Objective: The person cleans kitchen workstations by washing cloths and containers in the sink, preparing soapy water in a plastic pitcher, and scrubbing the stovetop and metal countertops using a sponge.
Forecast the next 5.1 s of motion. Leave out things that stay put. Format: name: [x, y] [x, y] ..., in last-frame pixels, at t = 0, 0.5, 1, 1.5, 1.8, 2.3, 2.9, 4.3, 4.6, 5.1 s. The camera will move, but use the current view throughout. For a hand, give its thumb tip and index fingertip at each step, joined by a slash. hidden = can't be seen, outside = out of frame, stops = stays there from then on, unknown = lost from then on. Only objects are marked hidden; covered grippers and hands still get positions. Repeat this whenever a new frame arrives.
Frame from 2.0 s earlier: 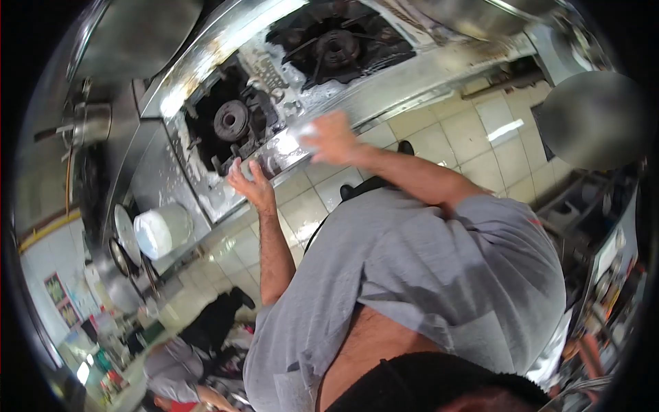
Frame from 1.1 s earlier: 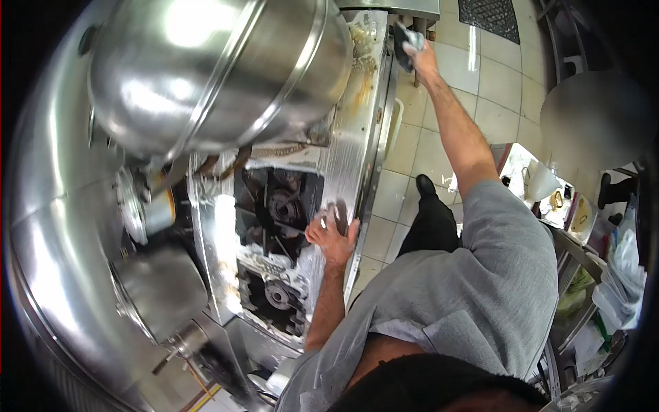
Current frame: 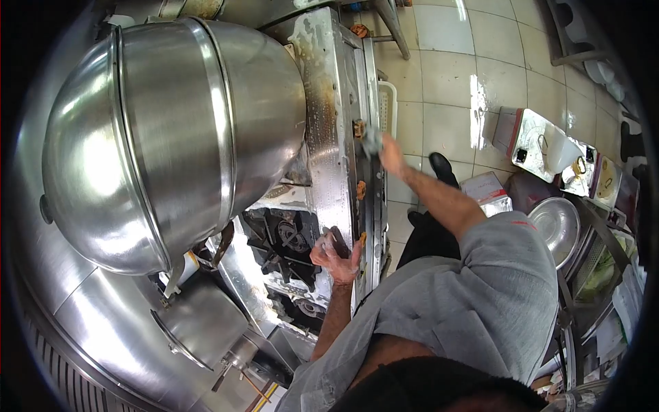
green scouring pad: [371, 140] [367, 101] [372, 161] [371, 123] [375, 217] [375, 186] [373, 208] [374, 143] [368, 224] [372, 234]
small dark abrasive pad: [336, 243] [336, 244] [337, 243] [336, 243] [337, 247] [339, 245] [338, 245] [335, 245] [337, 244] [340, 257]
left hand: [359, 242]/[330, 233] [359, 244]/[330, 234] [356, 243]/[330, 235] [359, 243]/[330, 235] [360, 246]/[330, 237] [360, 245]/[331, 235] [359, 244]/[331, 235] [357, 246]/[330, 235] [358, 244]/[331, 234] [358, 257]/[334, 249]
right hand: [383, 142]/[372, 130] [374, 97]/[371, 83] [376, 163]/[370, 149] [381, 134]/[379, 121] [377, 213]/[368, 207] [375, 186]/[370, 177] [375, 204]/[370, 195] [369, 158]/[372, 146] [367, 223]/[363, 211] [373, 231]/[373, 222]

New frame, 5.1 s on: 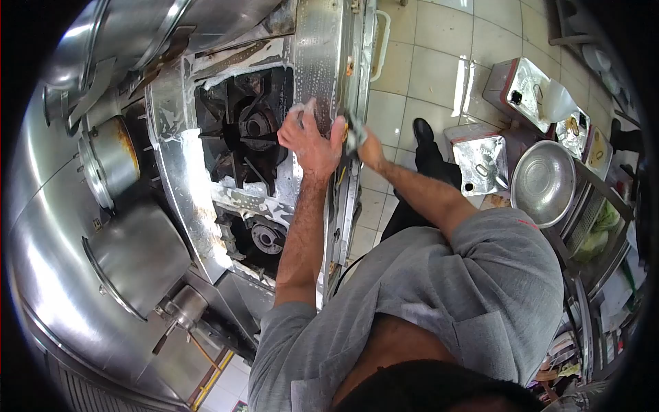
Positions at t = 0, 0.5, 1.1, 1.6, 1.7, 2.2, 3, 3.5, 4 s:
green scouring pad: [353, 136] [377, 58] [360, 88] [348, 176] [351, 165] [347, 168] [347, 229] [369, 152] [337, 253]
small dark abrasive pad: [318, 117] [314, 186] [317, 175] [315, 183] [317, 189] [321, 255] [319, 257] [318, 256] [322, 288]
left hand: [343, 121]/[312, 103] [337, 187]/[313, 173] [339, 179]/[312, 161] [338, 184]/[309, 170] [336, 191]/[309, 180] [336, 254]/[320, 247] [332, 259]/[315, 248] [330, 259]/[314, 248] [327, 292]/[314, 284]
right hand: [355, 132]/[356, 122] [372, 62]/[370, 51] [365, 83]/[369, 76] [347, 180]/[341, 170] [351, 171]/[342, 162] [346, 172]/[342, 169] [341, 235]/[337, 226] [366, 169]/[367, 159] [336, 254]/[334, 246]

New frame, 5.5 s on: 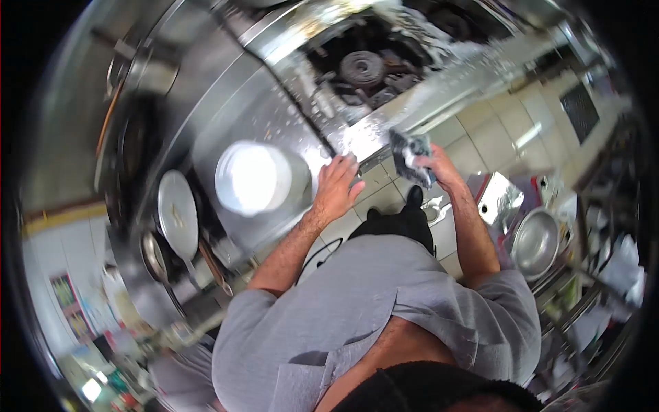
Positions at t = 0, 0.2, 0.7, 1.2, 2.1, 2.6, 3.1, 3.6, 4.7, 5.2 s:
green scouring pad: [411, 158] [358, 140] [309, 146] [309, 146] [309, 146] [309, 146] [288, 169] [274, 184] stops
small dark abrasive pad: hidden hidden hidden [375, 132] [249, 120] [323, 130] [328, 117] [306, 102] [303, 105] [285, 71]
translucent plastic pitcher: [262, 178] [262, 178] [260, 171] [261, 172] [248, 183] [228, 167] [218, 167] stops
left hand: [359, 183]/[353, 161] [284, 169]/[284, 163] [280, 171]/[278, 169] [273, 178]/[273, 172] [272, 187]/[239, 171] [245, 181]/[229, 169] [308, 174]/[293, 157] [291, 187]/[275, 174] stops
right hand: [413, 163]/[408, 150] [358, 144]/[354, 122] [334, 145]/[331, 118] [368, 132]/[365, 119] [251, 118]/[251, 108] [336, 138]/[319, 132] [332, 129]/[321, 118] [300, 106]/[300, 102] [304, 102]/[293, 96] [291, 83]/[291, 83]

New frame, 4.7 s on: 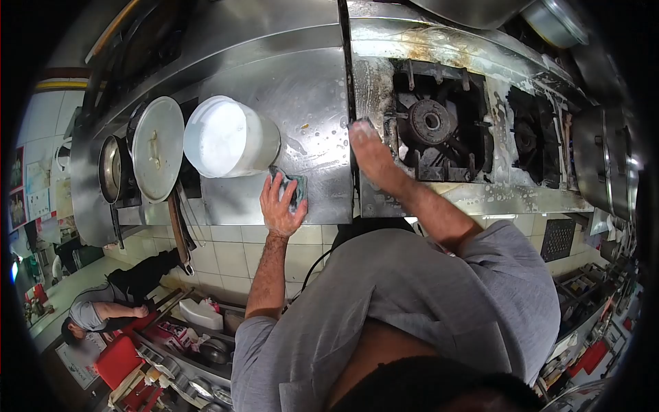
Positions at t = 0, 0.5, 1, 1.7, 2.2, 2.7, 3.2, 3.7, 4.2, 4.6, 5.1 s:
green scouring pad: [290, 190] [289, 192] [289, 192] [287, 191] [287, 190] [289, 189] [289, 193] [292, 195] [295, 196] [314, 193] [309, 191]
small dark abrasive pad: [360, 128] [368, 78] [366, 105] [369, 156] [368, 145] [366, 79] [372, 133] [498, 203] [493, 206] [410, 194] [384, 190]
left hand: [304, 201]/[295, 182] [303, 203]/[294, 183] [303, 202]/[294, 184] [301, 204]/[293, 185] [301, 202]/[293, 184] [303, 202]/[294, 183] [303, 203]/[294, 184] [303, 204]/[295, 187] [305, 200]/[295, 183] [322, 195]/[309, 179] [322, 195]/[308, 179]
right hand: [364, 126]/[357, 110] [364, 96]/[363, 93] [363, 107]/[362, 101] [368, 158]/[363, 143] [368, 146]/[363, 135] [365, 91]/[361, 85] [368, 150]/[364, 137] [482, 202]/[489, 194] [470, 212]/[476, 195] [416, 212]/[411, 192] [397, 213]/[392, 190]

